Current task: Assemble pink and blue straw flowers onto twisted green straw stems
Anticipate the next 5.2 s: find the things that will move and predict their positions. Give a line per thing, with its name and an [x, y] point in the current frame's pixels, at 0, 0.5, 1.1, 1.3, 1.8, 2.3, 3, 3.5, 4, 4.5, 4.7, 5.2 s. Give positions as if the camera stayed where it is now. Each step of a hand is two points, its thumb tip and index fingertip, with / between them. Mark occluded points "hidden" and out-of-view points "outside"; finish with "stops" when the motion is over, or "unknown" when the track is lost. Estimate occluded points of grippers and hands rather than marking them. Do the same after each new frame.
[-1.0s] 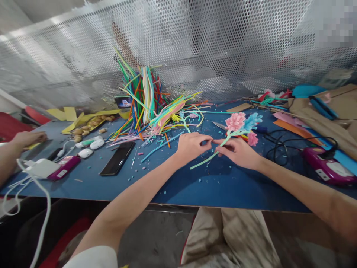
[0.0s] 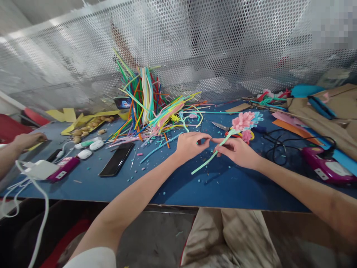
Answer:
pink and blue pipe-cleaner flower sprig with green stem: [231, 133] [230, 134] [230, 133] [231, 133] [231, 134] [231, 134] [231, 134] [231, 130] [232, 130] [232, 131] [232, 131] [238, 129]
left hand: [208, 140]/[210, 139] [208, 141]/[209, 140] [208, 140]/[211, 139] [208, 140]/[210, 140] [208, 141]/[210, 140] [208, 141]/[210, 140] [207, 140]/[208, 141] [211, 141]/[209, 141] [217, 149]/[215, 147] [216, 148]/[215, 145] [215, 147]/[215, 145] [218, 147]/[218, 150]
right hand: [216, 148]/[211, 143] [216, 149]/[211, 145] [216, 149]/[211, 144] [216, 150]/[211, 147] [216, 151]/[212, 151] [216, 150]/[211, 148] [215, 150]/[215, 155] [219, 143]/[219, 142] [219, 142]/[219, 143] [217, 144]/[218, 147] stops

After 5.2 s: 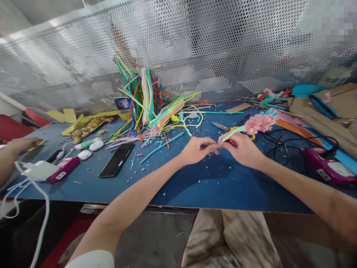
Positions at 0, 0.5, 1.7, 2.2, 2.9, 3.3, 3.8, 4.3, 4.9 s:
pink and blue pipe-cleaner flower sprig with green stem: [239, 130] [241, 130] [239, 127] [235, 126] [238, 124] [237, 124] [237, 124] [235, 119] [238, 119]
left hand: [218, 147]/[219, 151] [220, 157]/[220, 161] [214, 144]/[215, 142] [215, 144]/[215, 142] [216, 143]/[216, 141] [219, 141]/[218, 146] [220, 144]/[220, 150] [218, 143]/[216, 141] [221, 146]/[225, 152]
right hand: [221, 143]/[220, 146] [221, 152]/[219, 154] [221, 141]/[222, 141] [222, 139]/[223, 139] [222, 141]/[223, 139] [222, 142]/[225, 138] [222, 141]/[223, 134] [220, 138]/[220, 141] [224, 143]/[223, 146]

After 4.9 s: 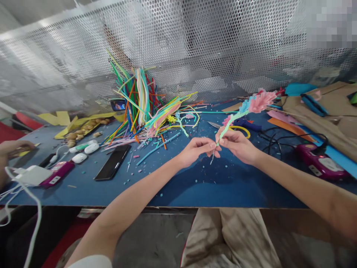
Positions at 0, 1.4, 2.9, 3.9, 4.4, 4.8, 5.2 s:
pink and blue pipe-cleaner flower sprig with green stem: [233, 118] [230, 119] [231, 119] [231, 116] [227, 119] [224, 119] [228, 118]
left hand: [217, 145]/[220, 152] [217, 146]/[220, 154] [216, 142]/[218, 151] [216, 143]/[219, 143] [221, 151]/[223, 157] [214, 145]/[212, 147] [215, 144]/[215, 146]
right hand: [219, 142]/[219, 145] [218, 143]/[216, 141] [220, 137]/[219, 134] [219, 135]/[219, 134] [221, 142]/[219, 139] [215, 140]/[216, 135] [219, 136]/[216, 136]

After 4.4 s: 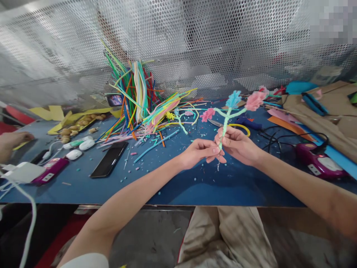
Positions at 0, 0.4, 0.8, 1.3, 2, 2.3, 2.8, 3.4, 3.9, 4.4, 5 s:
pink and blue pipe-cleaner flower sprig with green stem: [228, 117] [225, 117] [228, 116] [218, 115] [226, 113] [227, 111] [225, 118] [223, 116] [216, 116] [213, 119] [230, 113]
left hand: [221, 149]/[222, 156] [214, 143]/[211, 145] [214, 142]/[214, 145] [220, 144]/[218, 151] [216, 144]/[215, 146] [220, 143]/[220, 149] [223, 155]/[221, 159] [215, 145]/[212, 146] [222, 149]/[219, 154] [219, 149]/[215, 153] [218, 145]/[219, 147]
right hand: [221, 140]/[219, 137] [215, 138]/[216, 134] [218, 134]/[216, 134] [218, 135]/[212, 133] [216, 135]/[219, 133] [217, 135]/[220, 133] [221, 143]/[220, 142] [216, 137]/[218, 134] [218, 136]/[215, 137] [214, 138]/[213, 135] [219, 133]/[218, 131]

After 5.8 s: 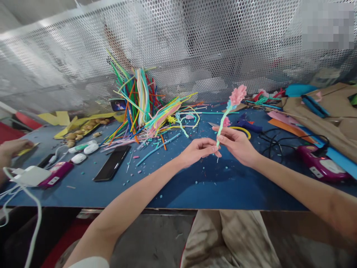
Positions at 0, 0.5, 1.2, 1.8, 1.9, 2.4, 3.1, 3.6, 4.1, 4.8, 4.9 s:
pink and blue pipe-cleaner flower sprig with green stem: [225, 114] [228, 117] [228, 115] [224, 118] [227, 118] [229, 115] [231, 119] [235, 121] [240, 119] [243, 123] [243, 123]
left hand: [219, 148]/[219, 150] [217, 146]/[217, 148] [218, 150]/[220, 153] [212, 146]/[212, 145] [210, 146]/[212, 144] [219, 149]/[222, 151] [214, 147]/[213, 147] [213, 146]/[213, 145] [216, 144]/[216, 145] [213, 146]/[212, 145] [214, 146]/[212, 145]
right hand: [218, 139]/[214, 131] [217, 139]/[219, 137] [222, 142]/[219, 138] [216, 139]/[216, 136] [216, 139]/[217, 136] [221, 138]/[220, 137] [216, 140]/[215, 136] [217, 138]/[218, 138] stops

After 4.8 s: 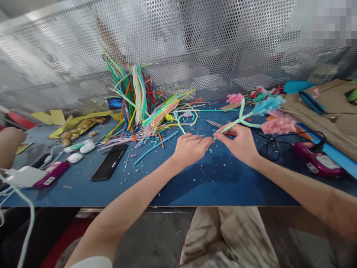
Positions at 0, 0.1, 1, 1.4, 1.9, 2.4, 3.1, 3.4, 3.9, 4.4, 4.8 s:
pink and blue pipe-cleaner flower sprig with green stem: [241, 120] [241, 120] [239, 119] [239, 123] [239, 126] [243, 129] [237, 124] [239, 124] [244, 124] [250, 127] [238, 125]
left hand: [211, 143]/[210, 142] [212, 144]/[210, 143] [214, 145]/[214, 147] [211, 142]/[210, 143] [201, 138]/[209, 137] [208, 139]/[206, 142] [208, 137]/[205, 140] [209, 140]/[210, 139] [211, 138]/[211, 137] [211, 140]/[209, 144] [207, 140]/[208, 140]

